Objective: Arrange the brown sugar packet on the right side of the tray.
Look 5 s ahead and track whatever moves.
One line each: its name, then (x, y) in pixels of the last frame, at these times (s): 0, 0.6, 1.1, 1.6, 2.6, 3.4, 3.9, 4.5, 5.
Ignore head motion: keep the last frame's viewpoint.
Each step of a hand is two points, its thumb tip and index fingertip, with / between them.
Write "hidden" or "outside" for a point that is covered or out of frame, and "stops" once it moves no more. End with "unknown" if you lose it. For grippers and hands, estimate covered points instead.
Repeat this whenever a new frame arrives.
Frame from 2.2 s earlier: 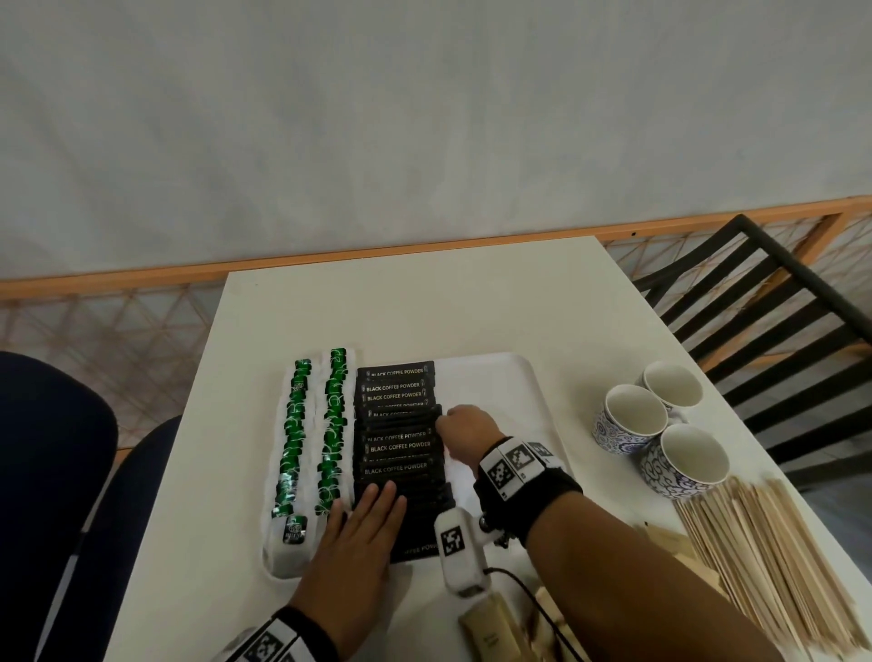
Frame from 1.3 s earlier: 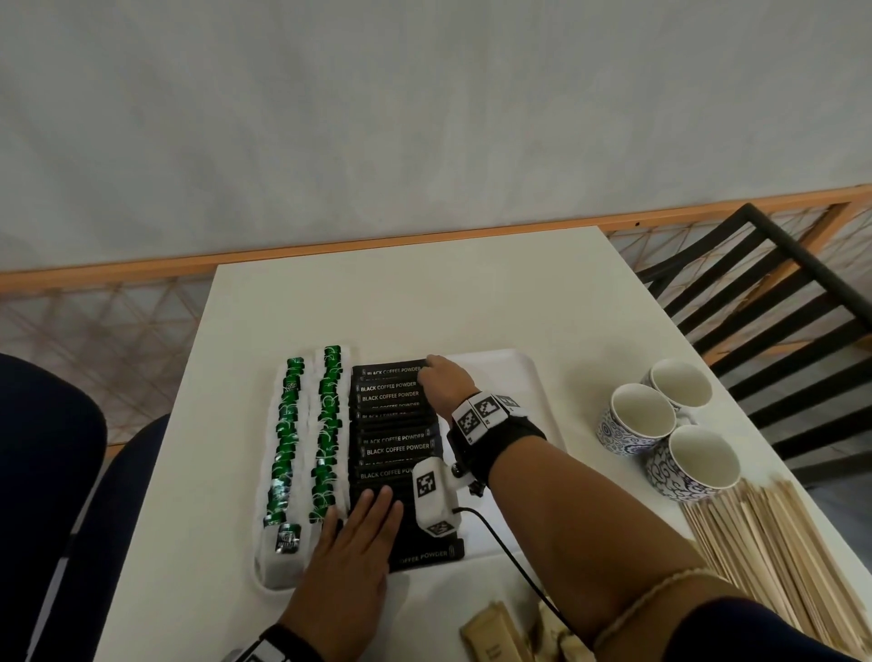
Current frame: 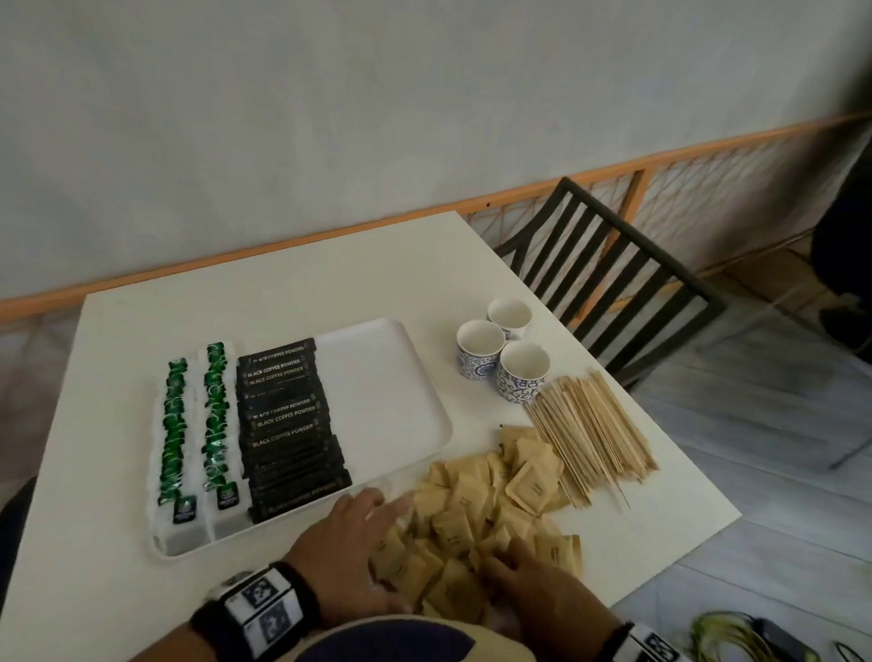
brown sugar packet: hidden hidden hidden (336, 434) (317, 414) (336, 342) (326, 338) (323, 331) (323, 331)
brown sugar packet: (388, 554) (382, 553) (359, 529) (317, 470) (267, 424) (251, 414) (250, 416) (274, 403) (285, 409)
left hand: (416, 616)/(414, 493) (400, 596)/(377, 537) (376, 551)/(353, 548) (329, 449)/(326, 453) (293, 410)/(295, 380) (268, 421)/(267, 405) (265, 414)/(263, 393) (263, 409)/(264, 379) (272, 413)/(269, 393)
right hand: (482, 620)/(470, 559) (467, 605)/(447, 548) (435, 596)/(419, 563) (340, 432)/(347, 432) (323, 431)/(334, 438) (342, 332)/(347, 336) (337, 334)/(330, 322) (270, 345)/(277, 376) (285, 405)/(294, 397)

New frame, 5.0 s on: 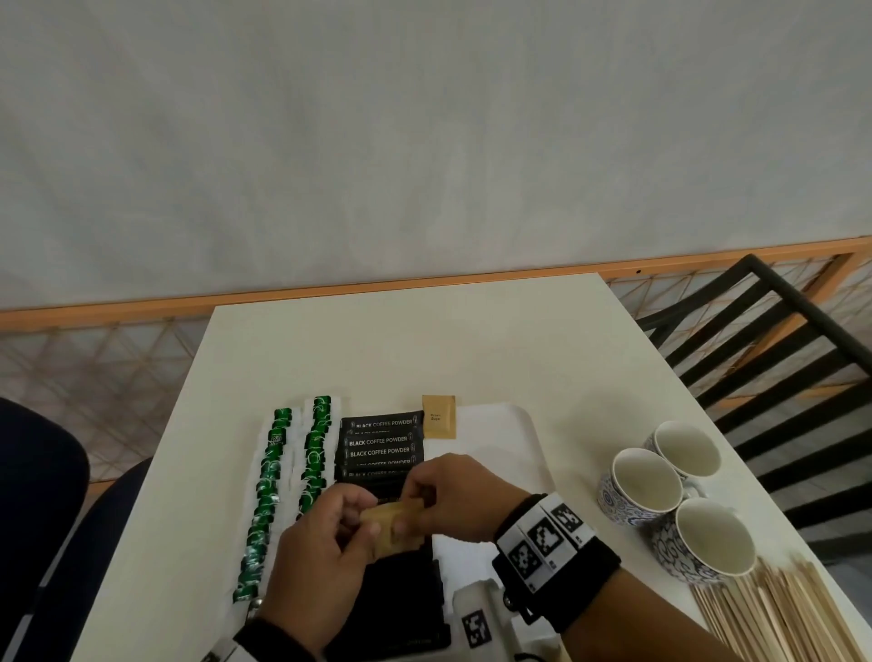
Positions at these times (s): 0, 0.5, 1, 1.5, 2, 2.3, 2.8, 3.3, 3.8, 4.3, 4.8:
brown sugar packet: (391, 525) (458, 430) (439, 434) stops
left hand: (377, 530)/(380, 510) (369, 523)/(366, 499) (364, 541)/(367, 522) (413, 653)/(427, 634) outside outside outside outside outside outside outside
right hand: (393, 525)/(405, 513) (468, 429)/(470, 443) (450, 424)/(459, 422) (551, 653)/(546, 594) outside outside outside outside outside outside outside

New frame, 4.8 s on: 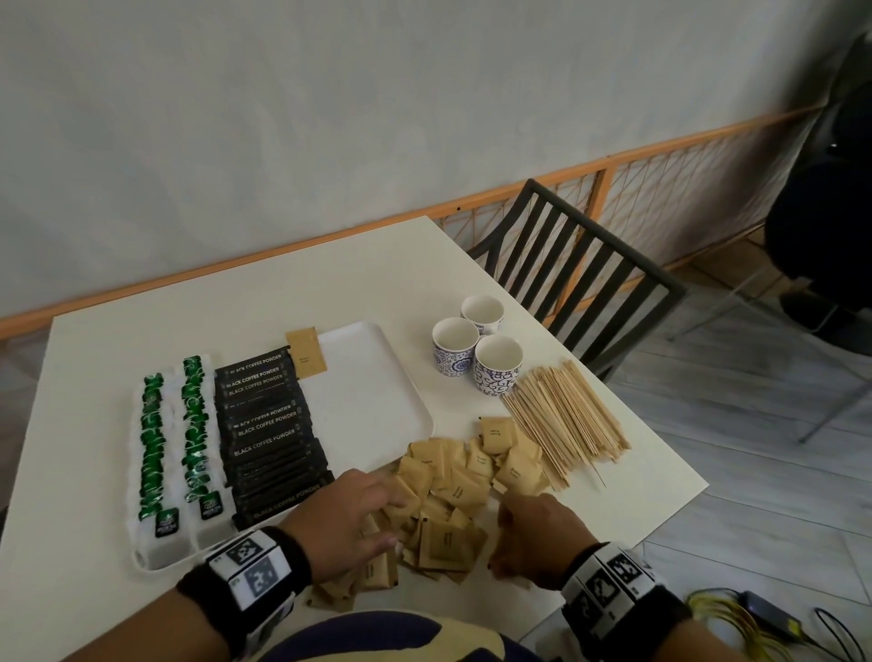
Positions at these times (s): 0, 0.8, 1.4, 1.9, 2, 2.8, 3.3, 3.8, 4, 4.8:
brown sugar packet: hidden hidden (282, 494) (265, 517) (266, 531) (314, 382) (310, 364) (304, 356) stops
brown sugar packet: hidden hidden hidden hidden hidden (269, 401) (259, 380) (272, 371) (278, 366) (322, 383)
brown sugar packet: hidden hidden (288, 508) (257, 528) (256, 538) (258, 410) (243, 390) (252, 385) (262, 384) (245, 398)
pile of brown sugar packets: (443, 505) (434, 491) (403, 445) stops
left hand: (398, 543)/(412, 501) (394, 548)/(392, 490) (298, 495)/(297, 490) (263, 501)/(277, 484) (269, 508)/(287, 499) (265, 403)/(271, 391) (246, 396)/(245, 367) (257, 393)/(247, 366) (266, 397)/(249, 358) (246, 415)/(234, 379)
right hand: (491, 564)/(498, 523) (408, 537)/(394, 492) (366, 534)/(349, 503) (349, 527)/(350, 510) (345, 528)/(357, 520) (317, 381)/(322, 383) (317, 357)/(325, 361) (281, 340)/(294, 362) (273, 372)/(281, 373) (327, 361)/(323, 365)

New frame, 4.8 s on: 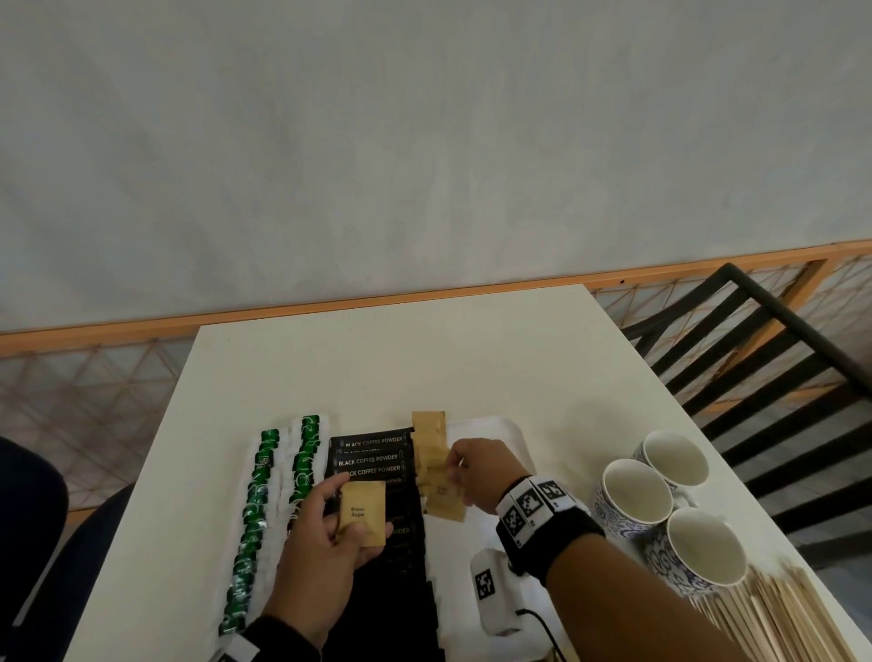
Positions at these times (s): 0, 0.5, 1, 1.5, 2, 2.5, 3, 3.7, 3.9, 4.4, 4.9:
brown sugar packet: (444, 494) (435, 487) (434, 471) stops
brown sugar packet: (362, 513) (369, 521) (389, 515) (447, 506) (442, 511) (433, 492) (436, 485) stops
brown sugar packet: hidden hidden hidden hidden hidden hidden hidden hidden outside (448, 633) (461, 529)
brown sugar packet: hidden hidden hidden hidden hidden hidden hidden hidden outside outside (394, 660)
left hand: (358, 529)/(354, 477) (366, 537)/(361, 484) (386, 529)/(374, 486) (384, 549)/(370, 503) (382, 553)/(369, 508) (377, 559)/(366, 513) outside outside outside (430, 640)/(425, 620) (405, 617)/(402, 612)
right hand: (455, 466)/(451, 473) (444, 491)/(443, 469) (399, 495)/(417, 517) (456, 505)/(481, 515) (442, 527)/(440, 487) (446, 497)/(436, 466) outside/(485, 622) outside outside (439, 651)/(445, 636) (456, 537)/(462, 523)

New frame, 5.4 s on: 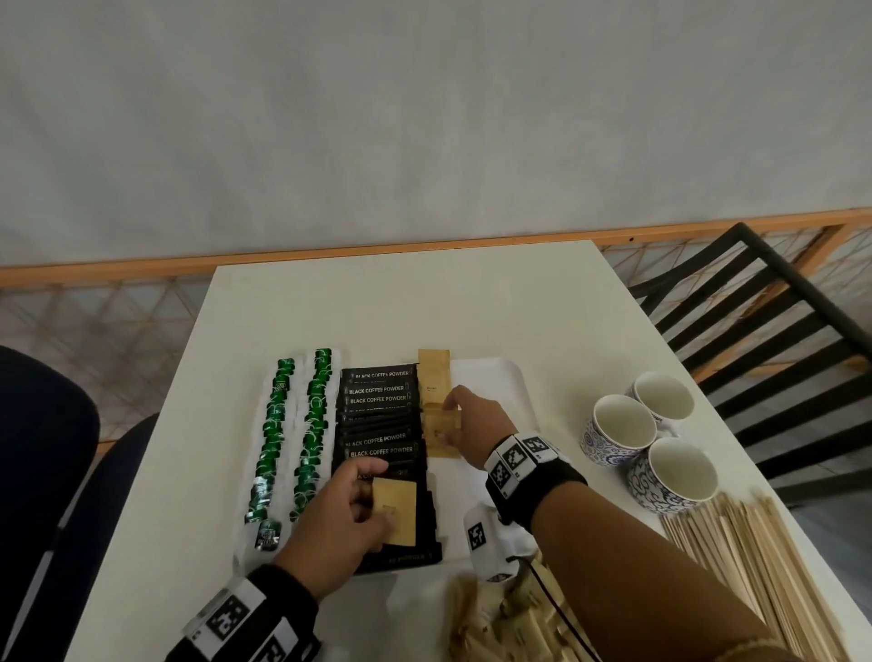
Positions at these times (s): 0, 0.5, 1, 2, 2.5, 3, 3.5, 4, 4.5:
brown sugar packet: (394, 512) (408, 496) (453, 455) stops
brown sugar packet: hidden hidden hidden hidden hidden hidden (458, 580) (425, 580) (389, 550)
left hand: (393, 517)/(388, 475) (399, 508)/(393, 472) (390, 511)/(387, 475) (452, 640)/(444, 617) (470, 659)/(477, 608) (460, 646)/(445, 634) (422, 562)/(428, 550) (394, 551)/(417, 528) (393, 540)/(396, 495)
right hand: (443, 432)/(449, 407) (402, 466)/(416, 472) (446, 446)/(456, 431) (471, 647)/(475, 602) (464, 642)/(455, 630) (449, 619)/(449, 597) (472, 572)/(460, 552) (483, 620)/(467, 606) (444, 520)/(438, 509)

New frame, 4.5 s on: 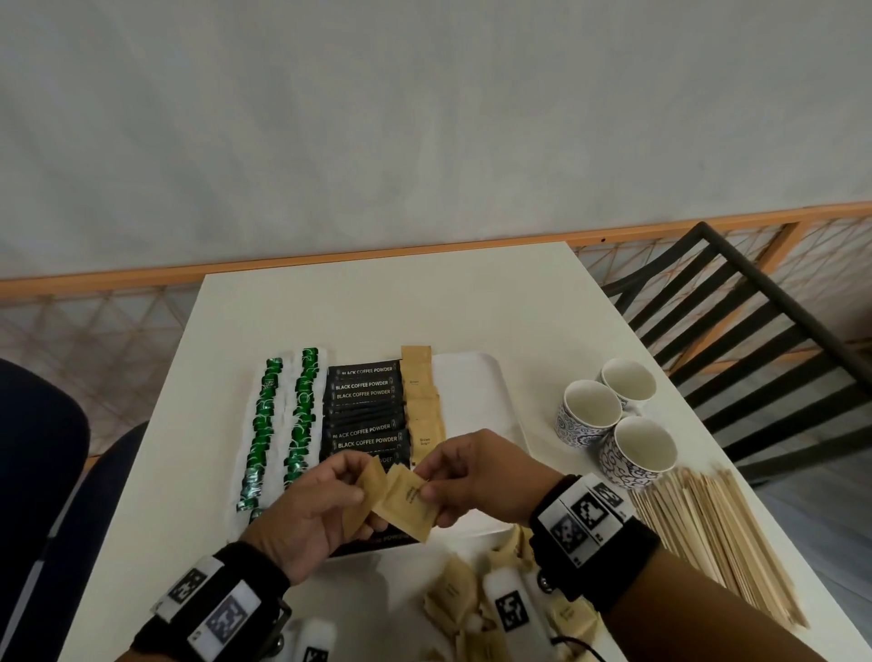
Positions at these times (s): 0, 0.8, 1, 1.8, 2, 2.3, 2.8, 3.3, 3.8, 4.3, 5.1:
brown sugar packet: (407, 501) (446, 463) (434, 460) (426, 445) stops
brown sugar packet: (364, 497) (359, 493) (355, 492) (387, 485) (426, 473) (432, 470) (428, 471) (428, 463) stops
brown sugar packet: hidden hidden hidden hidden hidden hidden hidden hidden (414, 522) (434, 487) (434, 500)
left hand: (374, 508)/(378, 474) (368, 488)/(375, 482) (365, 489)/(371, 482) (381, 488)/(379, 485) (357, 478)/(372, 475) (354, 484)/(367, 478) (349, 490)/(362, 484) (378, 522)/(385, 521) (403, 537)/(396, 558) (385, 514)/(394, 526) (375, 509)/(386, 517)
right hand: (423, 494)/(417, 484) (455, 455)/(466, 459) (438, 453)/(456, 450) (386, 480)/(408, 485) (420, 471)/(454, 479) (430, 461)/(465, 466) (432, 459)/(449, 452) (441, 557)/(438, 546) (418, 496)/(418, 491) (440, 480)/(453, 491) (431, 512)/(418, 488)

